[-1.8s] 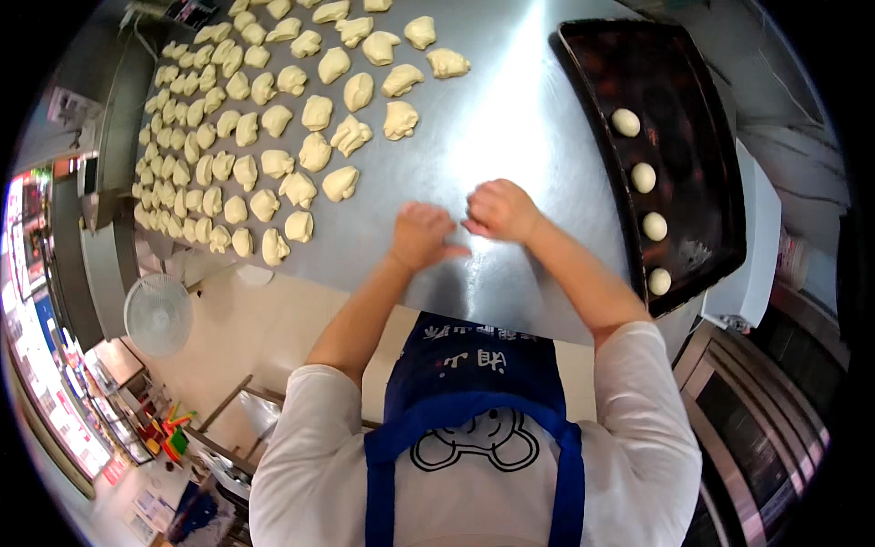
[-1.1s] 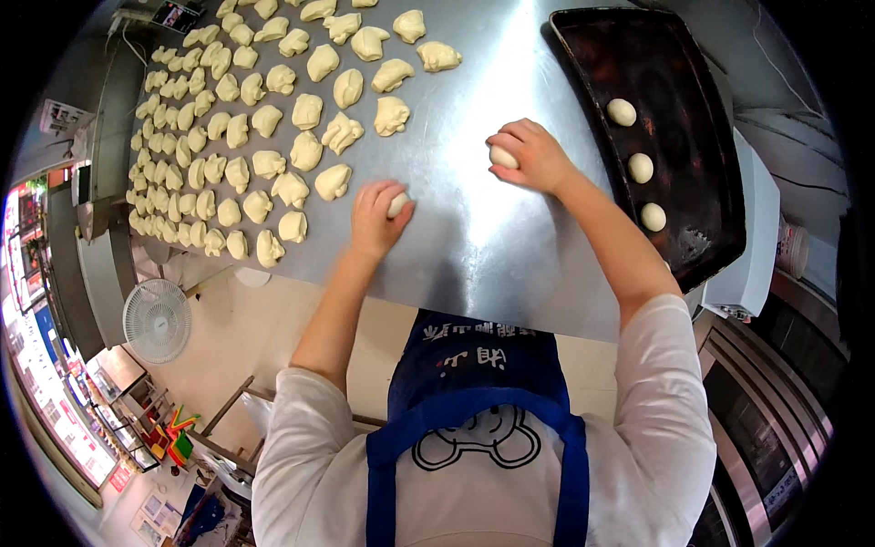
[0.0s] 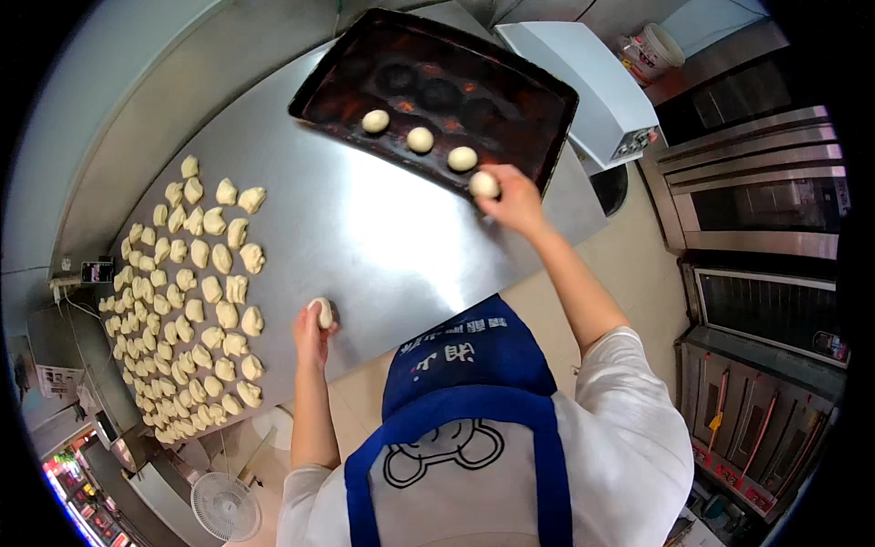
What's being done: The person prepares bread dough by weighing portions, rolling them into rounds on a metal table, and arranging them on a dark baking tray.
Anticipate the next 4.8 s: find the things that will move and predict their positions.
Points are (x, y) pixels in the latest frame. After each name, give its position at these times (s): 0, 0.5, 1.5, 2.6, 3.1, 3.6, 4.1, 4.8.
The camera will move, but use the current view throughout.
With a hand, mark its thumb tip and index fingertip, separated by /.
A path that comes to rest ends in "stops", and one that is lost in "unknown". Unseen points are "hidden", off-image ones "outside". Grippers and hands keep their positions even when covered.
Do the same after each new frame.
pale dough piece: (483, 185) (519, 146) stops
pale dough piece: (323, 313) (466, 161) (547, 109) stops
pale dough piece: (252, 320) (252, 320) (252, 320) (252, 326) (284, 316) (314, 267) (312, 262) hidden
pale dough piece: (252, 366) (252, 366) (252, 366) (267, 417) (279, 388) (275, 363) (273, 354) hidden
left hand: (317, 303)/(320, 299) (469, 165)/(461, 159) (359, 292)/(336, 276) (271, 424)/(268, 405) (303, 378)/(284, 371) (285, 347)/(276, 347) (292, 343)/(284, 344) (315, 320)/(310, 320)
right hand: (481, 196)/(485, 170) (516, 170)/(519, 134) (485, 214)/(480, 208) (253, 323)/(247, 314) (298, 318)/(283, 306) (315, 275)/(312, 262) (314, 264)/(312, 257) (305, 297)/(303, 290)

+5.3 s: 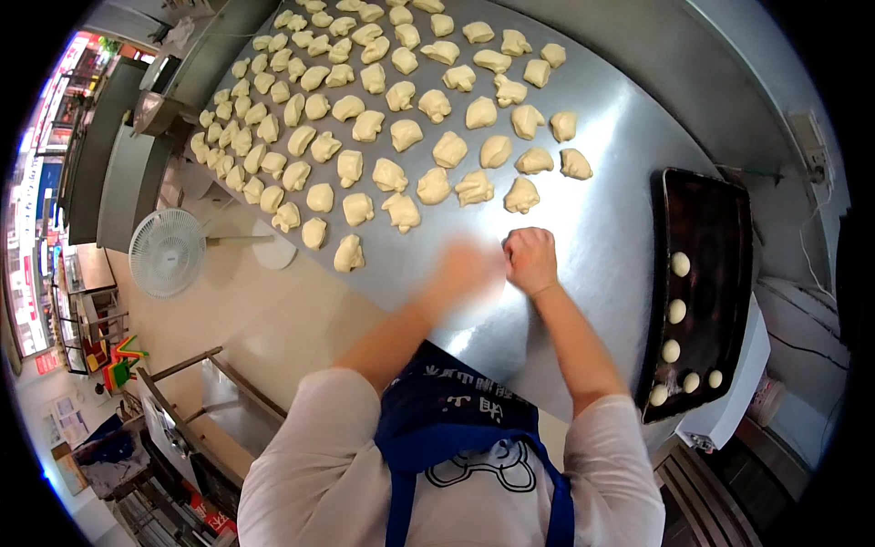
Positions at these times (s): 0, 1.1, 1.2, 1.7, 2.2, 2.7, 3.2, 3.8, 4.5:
pale dough piece: hidden (541, 230) (547, 239) (558, 271) (567, 303) (570, 269) (572, 236) (576, 256) (579, 279)
pale dough piece: hidden (465, 251) (464, 263) (457, 279) (451, 295) (458, 274) (465, 254) stops
left hand: (481, 271)/(481, 263) (477, 256)/(470, 241) (473, 268)/(468, 252) (473, 337)/(469, 322) (471, 307)/(459, 289) (482, 292)/(471, 282) (476, 258)/(470, 237) (499, 295)/(491, 278) (476, 254)/(470, 245)
right hand: (499, 254)/(510, 251) (530, 237)/(538, 217) (534, 245)/(546, 218) (530, 345)/(539, 337) (553, 302)/(560, 301) (559, 271)/(569, 264) (560, 244)/(579, 218) (526, 306)/(539, 299) (570, 282)/(582, 275)

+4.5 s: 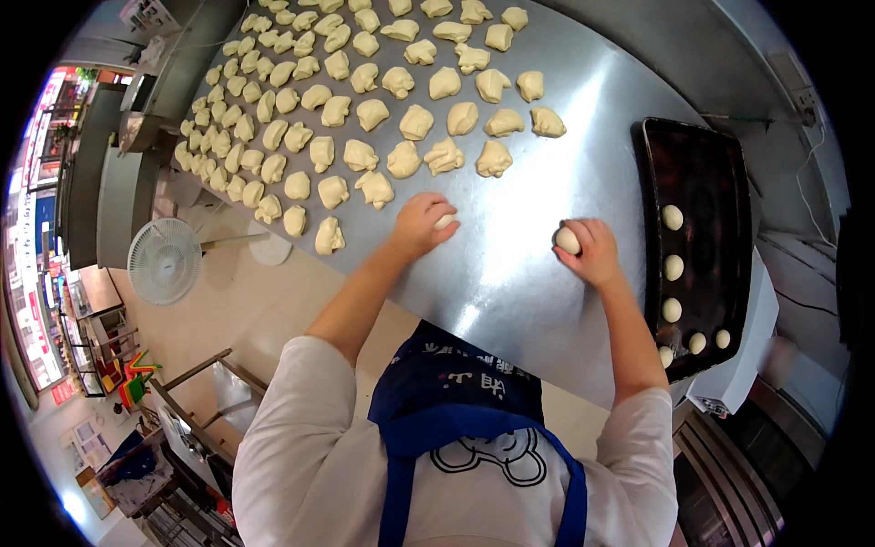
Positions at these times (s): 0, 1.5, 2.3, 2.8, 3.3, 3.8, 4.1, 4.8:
pale dough piece: (567, 241) (663, 185) (662, 165) (662, 154) stops
pale dough piece: (444, 220) (497, 235) (684, 152) (697, 157) stops
pale dough piece: (494, 159) (494, 159) (494, 159) (494, 159) (490, 152) (509, 185) (549, 270) hidden
pale dough piece: (373, 189) (373, 189) (373, 189) (373, 189) (373, 189) (372, 187) (398, 196) hidden
left hand: (459, 224)/(451, 215) (497, 225)/(493, 221) (679, 159)/(684, 139) (527, 243)/(547, 219) (464, 313)/(466, 292) (390, 194)/(364, 168) (396, 209)/(397, 188) (472, 220)/(466, 209)
right hand: (559, 245)/(571, 236) (650, 185)/(671, 165) (676, 319)/(691, 309) (674, 255)/(688, 241) (481, 159)/(491, 142) (490, 207)/(505, 176) (545, 287)/(544, 270) (565, 231)/(569, 224)

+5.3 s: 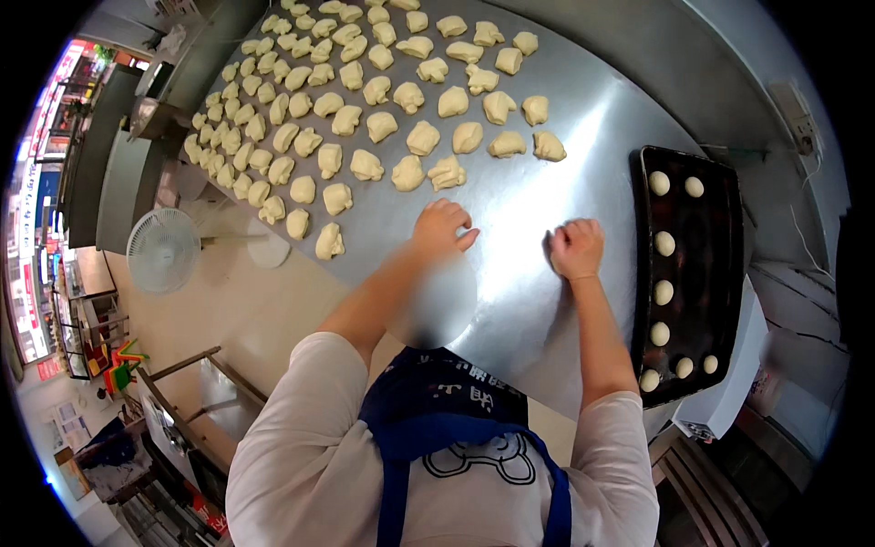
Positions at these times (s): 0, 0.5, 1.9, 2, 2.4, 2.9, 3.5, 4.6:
pale dough piece: hidden hidden (552, 222) (555, 240) (545, 207) (568, 296) (558, 293) (563, 237)
pale dough piece: hidden hidden (478, 227) (465, 243) (481, 221) (417, 269) hidden (441, 232)
left hand: (473, 234)/(465, 229) (472, 253)/(464, 239) (494, 237)/(485, 226) (481, 262)/(474, 249) (493, 231)/(487, 216) (424, 278)/(419, 256) (455, 273)/(441, 262) (445, 246)/(444, 225)
right hand: (557, 239)/(565, 246) (547, 235)/(554, 231) (541, 220)/(553, 217) (544, 242)/(554, 239) (531, 209)/(542, 196) (558, 295)/(572, 284) (543, 290)/(553, 294) (555, 245)/(567, 226)

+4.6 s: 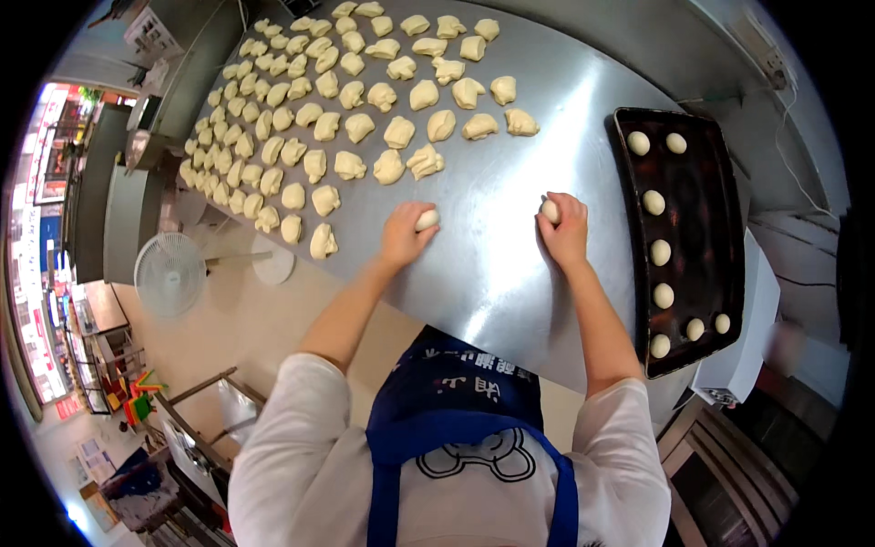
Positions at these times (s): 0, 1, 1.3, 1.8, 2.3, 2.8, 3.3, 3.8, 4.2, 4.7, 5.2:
pale dough piece: (550, 211) hidden hidden hidden (564, 210) (619, 326) (681, 278) (698, 287) stops
pale dough piece: (427, 219) (461, 221) (458, 220) (454, 218) (449, 216) (453, 238) (623, 286) (694, 242) stops
left hand: (434, 235)/(431, 214) (473, 235)/(461, 225) (464, 254)/(451, 245) (461, 236)/(459, 235) (444, 228)/(456, 200) (451, 247)/(456, 226) (604, 296)/(603, 265) (674, 248)/(685, 223) (589, 263)/(604, 242) (439, 289)/(441, 270) (425, 215)/(420, 192)
right hand: (543, 220)/(553, 199) (524, 230)/(537, 225) (535, 247)/(541, 241) (534, 245)/(540, 240) (559, 225)/(561, 193) (609, 326)/(628, 306) (669, 280)/(687, 270) (671, 332)/(690, 317) (653, 322)/(665, 313) (546, 200)/(548, 199) (522, 148)/(527, 133)

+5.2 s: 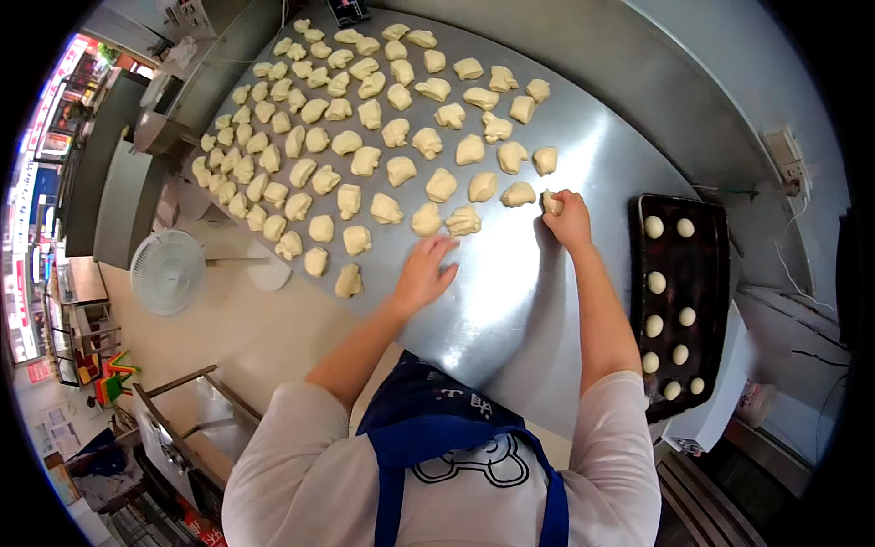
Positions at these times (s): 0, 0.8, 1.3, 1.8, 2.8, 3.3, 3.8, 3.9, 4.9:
pale dough piece: (551, 204) (572, 320) hidden hidden hidden (557, 273) (559, 278) hidden hidden
pale dough piece: (463, 220) (450, 248) hidden hidden (470, 285) (461, 285) (462, 286) hidden hidden
left hand: (450, 268)/(450, 246) (449, 262)/(447, 244) (473, 282)/(469, 279) (491, 273)/(481, 271) (485, 299)/(473, 285) (474, 288)/(465, 282) (477, 299)/(468, 291) (489, 332)/(475, 322) (471, 341)/(464, 322)
right hand: (545, 214)/(552, 199) (561, 339)/(569, 327) (537, 310)/(544, 306) (543, 285)/(548, 289) (541, 284)/(550, 289) (545, 280)/(552, 272) (542, 280)/(554, 279) (522, 295)/(534, 296) (505, 355)/(514, 355)

